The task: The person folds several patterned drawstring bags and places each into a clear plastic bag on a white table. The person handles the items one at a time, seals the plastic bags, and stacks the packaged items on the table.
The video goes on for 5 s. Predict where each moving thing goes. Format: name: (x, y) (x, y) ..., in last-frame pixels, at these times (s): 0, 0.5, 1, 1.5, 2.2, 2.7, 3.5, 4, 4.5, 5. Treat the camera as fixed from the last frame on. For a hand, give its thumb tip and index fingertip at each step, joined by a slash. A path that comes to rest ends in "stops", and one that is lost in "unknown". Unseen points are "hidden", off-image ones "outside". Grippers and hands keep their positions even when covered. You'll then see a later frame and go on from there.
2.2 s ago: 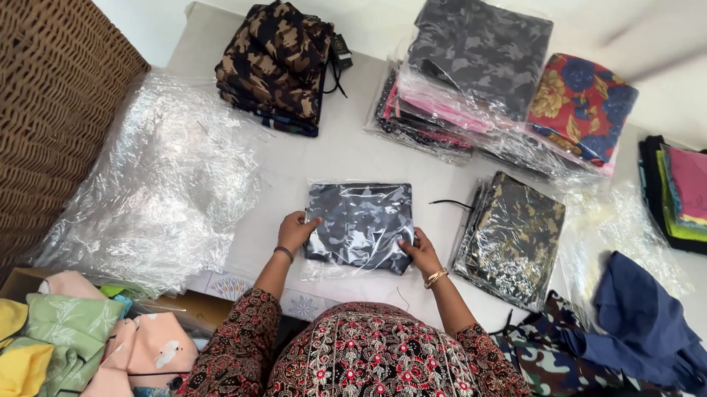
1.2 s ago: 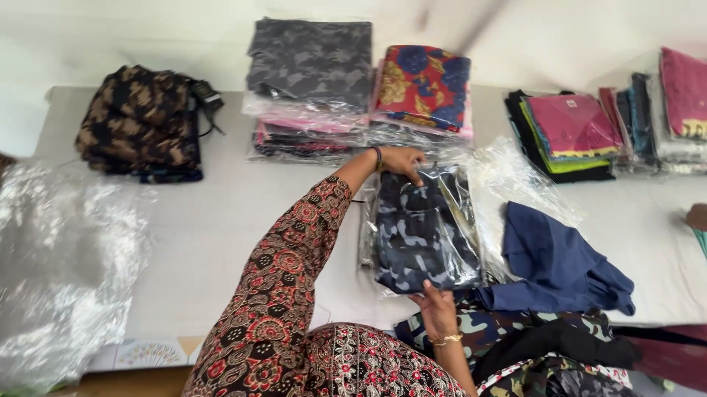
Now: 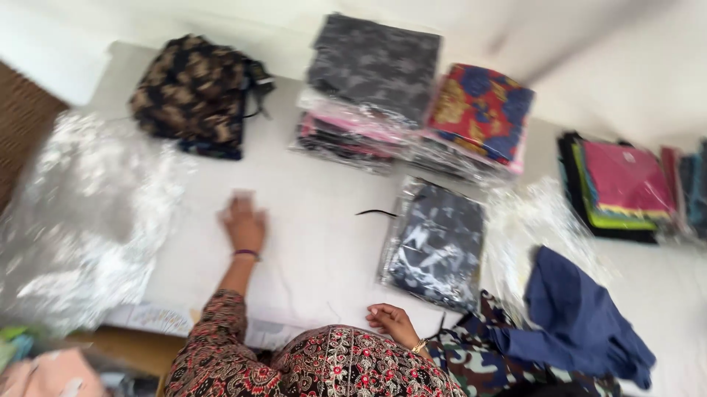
clear plastic bag: hidden (56, 227) (202, 226) (46, 266) (85, 226) (204, 222) (216, 186) stops
brown camouflage drawstring bag: (193, 90) (193, 90) (193, 90) (193, 90) (193, 90) (193, 90) (203, 82) (167, 55) (192, 218) (269, 215)
left hand: (263, 211)/(251, 192) (130, 239)/(118, 238) (231, 262)/(232, 250) (195, 209)/(235, 198) (221, 200)/(213, 176) (243, 198)/(213, 169) (208, 101)/(200, 119) (173, 60)/(161, 45) (206, 209)/(195, 189) (253, 201)/(237, 187)
right hand: (374, 310)/(367, 309) (332, 318)/(332, 308) (320, 236)/(335, 208) (260, 260)/(284, 263) (287, 265)/(280, 262) (293, 254)/(294, 231) (302, 254)/(307, 228) (302, 255)/(306, 229) (257, 279)/(280, 211) (317, 214)/(318, 210)

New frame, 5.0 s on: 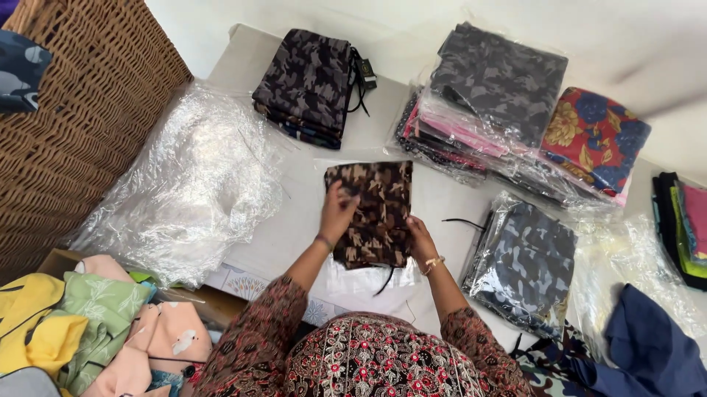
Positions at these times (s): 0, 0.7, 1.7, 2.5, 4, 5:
clear plastic bag: (365, 276) (365, 276) (341, 230) (359, 198) (328, 200) (337, 171)
brown camouflage drawstring bag: (371, 213) (369, 216) (376, 209) (454, 226) (446, 232) (392, 257)
left hand: (360, 197)/(341, 181) (350, 239)/(338, 233) (392, 268)/(384, 239) (363, 231)/(364, 225) (274, 208)/(222, 192) (354, 225)/(366, 213)
right hand: (409, 219)/(405, 215) (385, 245)/(397, 207) (361, 226)/(381, 215) (444, 234)/(454, 229) (439, 242)/(448, 234) (424, 291)/(418, 274)

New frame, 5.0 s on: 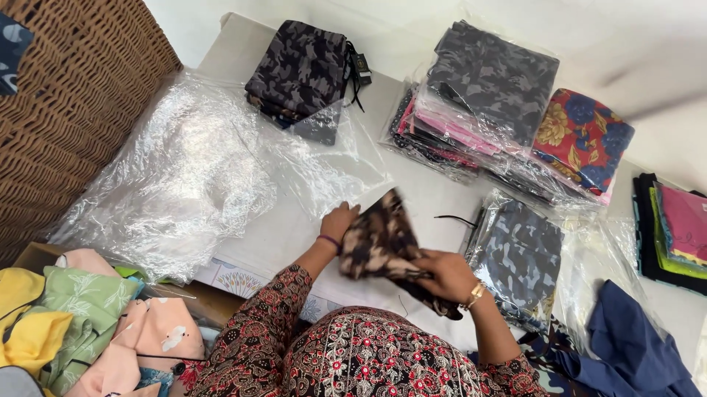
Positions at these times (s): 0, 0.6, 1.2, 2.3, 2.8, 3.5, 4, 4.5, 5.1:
clear plastic bag: (329, 163) (342, 162) (361, 182) (378, 209) stops
brown camouflage drawstring bag: (389, 249) (401, 241) (383, 221) (385, 229) (385, 228) (385, 227) (386, 223) (378, 206) (378, 208)
left hand: (347, 218)/(359, 206) (365, 219)/(371, 209) (398, 240)/(410, 223) (393, 273)/(409, 258) (396, 276)/(411, 262) (395, 278)/(413, 264) (394, 281)/(411, 267) (393, 281)/(413, 266) (403, 279)/(415, 262)
right hand: (419, 282)/(413, 266) (414, 266)/(414, 253) (393, 262)/(394, 256) (387, 279)/(383, 257) (382, 214)/(395, 194) (373, 227)/(373, 207) (390, 281)/(391, 258) (373, 238)/(370, 209) (375, 197)/(380, 175)

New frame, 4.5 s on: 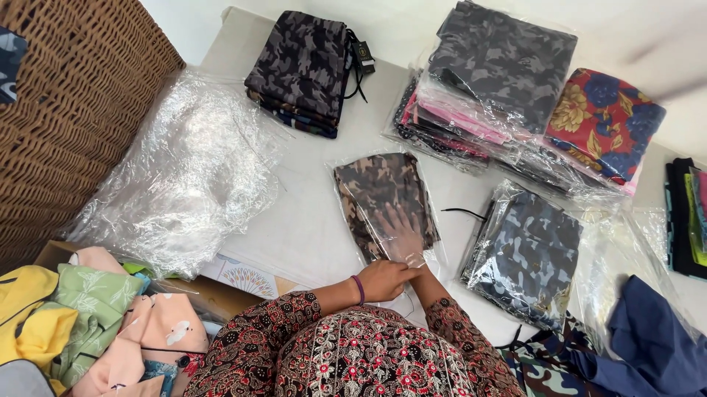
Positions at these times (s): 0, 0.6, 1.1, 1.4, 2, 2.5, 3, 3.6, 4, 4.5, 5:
clear plastic bag: (387, 215) (387, 213) (383, 210) (378, 204) (380, 213) (379, 216) (367, 231) (376, 227) (379, 229) (376, 228) (401, 253)
brown camouflage drawstring bag: (386, 207) (388, 209) (384, 204) (380, 198) (378, 202) (375, 201) (367, 216) (376, 225) (379, 227) (376, 227) (401, 254)
left hand: (399, 285)/(420, 270) (409, 284)/(420, 267) (391, 279)/(408, 257) (399, 271)/(406, 241) (366, 261)/(372, 224) (358, 263)/(381, 254) (326, 281)/(346, 266) (332, 262)/(339, 259) (330, 258)/(322, 247) (325, 255)/(326, 244) (340, 212)/(343, 220)
right hand: (380, 240)/(377, 211) (384, 197)/(388, 175) (367, 186)/(394, 162) (373, 182)/(384, 158) (400, 271)/(410, 264) (437, 283)/(434, 272) (424, 272)/(408, 260) (418, 263)/(423, 267) (425, 269)/(425, 260) (412, 271)/(402, 259) (450, 220)/(446, 217)

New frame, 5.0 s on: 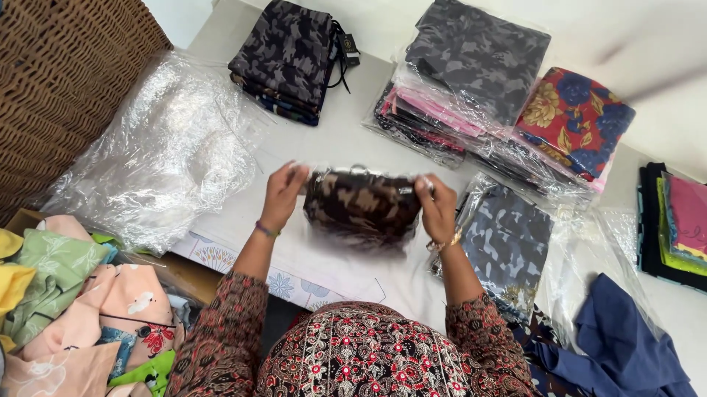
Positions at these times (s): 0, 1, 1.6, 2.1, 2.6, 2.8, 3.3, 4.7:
clear plastic bag: (360, 207) (381, 212) (499, 243) stops
brown camouflage drawstring bag: (360, 208) (380, 213) (499, 243) stops
clear plastic bag: hidden hidden hidden hidden hidden hidden (217, 151) (354, 188)
left hand: (307, 170)/(311, 181) (354, 192)/(350, 184) (485, 202)/(479, 190) (504, 221)/(515, 196) (481, 224)/(493, 199) (387, 199)/(392, 175) (182, 180)/(178, 184) (283, 74)/(281, 85)
right hand: (415, 186)/(413, 184) (420, 219)/(435, 201) (538, 243)/(557, 228) (510, 212)/(541, 202) (503, 214)/(535, 203) (500, 215)/(534, 205) (512, 239)/(521, 228) (376, 248)/(387, 227)

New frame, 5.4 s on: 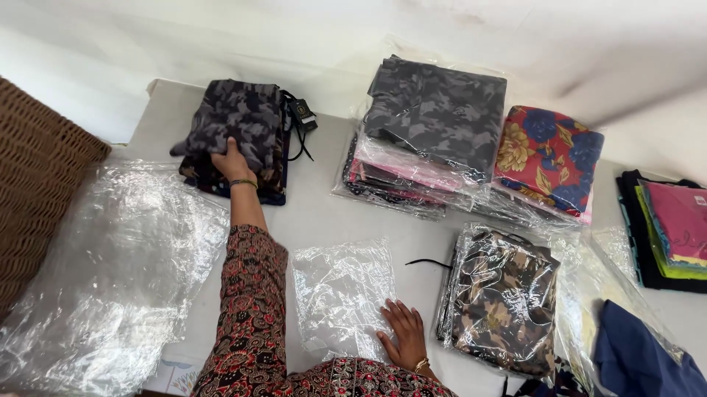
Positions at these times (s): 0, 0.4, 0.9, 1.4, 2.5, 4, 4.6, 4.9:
clear plastic bag: (345, 298) (345, 298) (345, 298) (345, 298) (345, 298) (333, 295) (355, 302) (361, 312)
dark gray camouflage drawstring bag: (234, 124) (275, 206) (343, 343) (340, 284) (344, 303) (497, 309) (391, 335) (404, 317)
left hand: (230, 137)/(229, 142) (259, 200)/(259, 179) (326, 327)/(338, 308) (357, 342)/(359, 320) (333, 318)/(317, 310) (359, 311)/(357, 298) (365, 306)/(371, 297) (378, 315)/(386, 303)
right hand: (379, 331)/(383, 307) (397, 307)/(401, 284) (387, 342)/(380, 319) (392, 265)/(375, 272) (367, 317)/(378, 271) (488, 315)/(488, 289) (411, 341)/(397, 328) (405, 329)/(397, 316)

